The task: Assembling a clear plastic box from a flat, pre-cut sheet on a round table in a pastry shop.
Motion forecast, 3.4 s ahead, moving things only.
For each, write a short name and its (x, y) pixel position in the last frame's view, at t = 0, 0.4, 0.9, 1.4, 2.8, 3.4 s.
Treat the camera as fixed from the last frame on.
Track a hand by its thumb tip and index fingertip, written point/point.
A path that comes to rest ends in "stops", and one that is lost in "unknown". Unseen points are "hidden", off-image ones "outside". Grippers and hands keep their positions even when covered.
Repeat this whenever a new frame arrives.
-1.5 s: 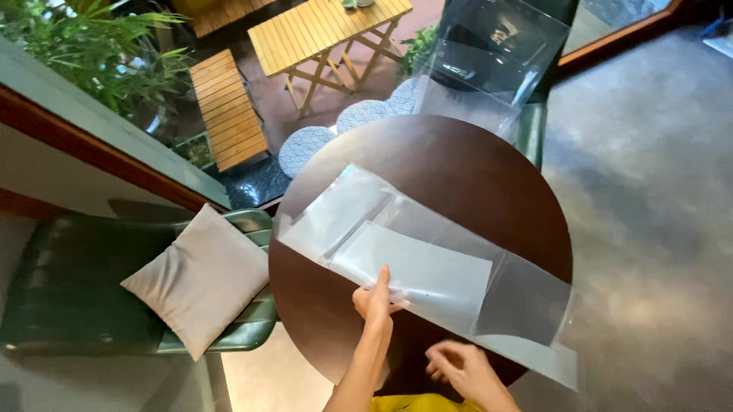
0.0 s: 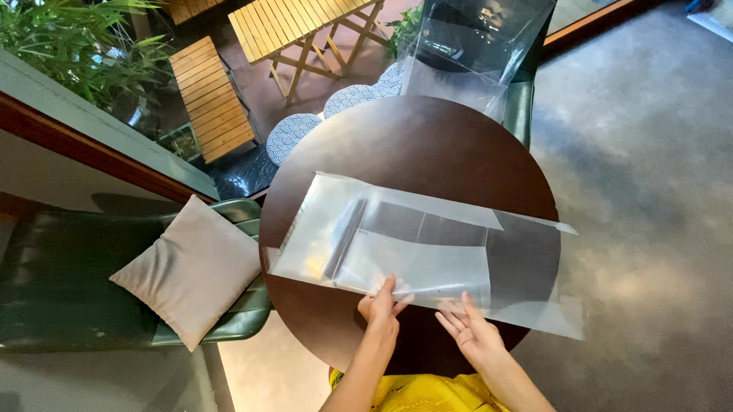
clear pre-cut plastic box sheet: (419, 254) (419, 253) (432, 244) (420, 243) stops
left hand: (394, 276)/(390, 287) (398, 277)/(393, 284) (384, 270)/(383, 271) (385, 278)/(379, 291) (410, 293)/(403, 293) (409, 292)/(407, 293)
right hand: (463, 295)/(458, 297) (462, 308)/(460, 299) (475, 293)/(487, 303) (450, 290)/(441, 295) (466, 297)/(465, 293) (484, 290)/(474, 293)

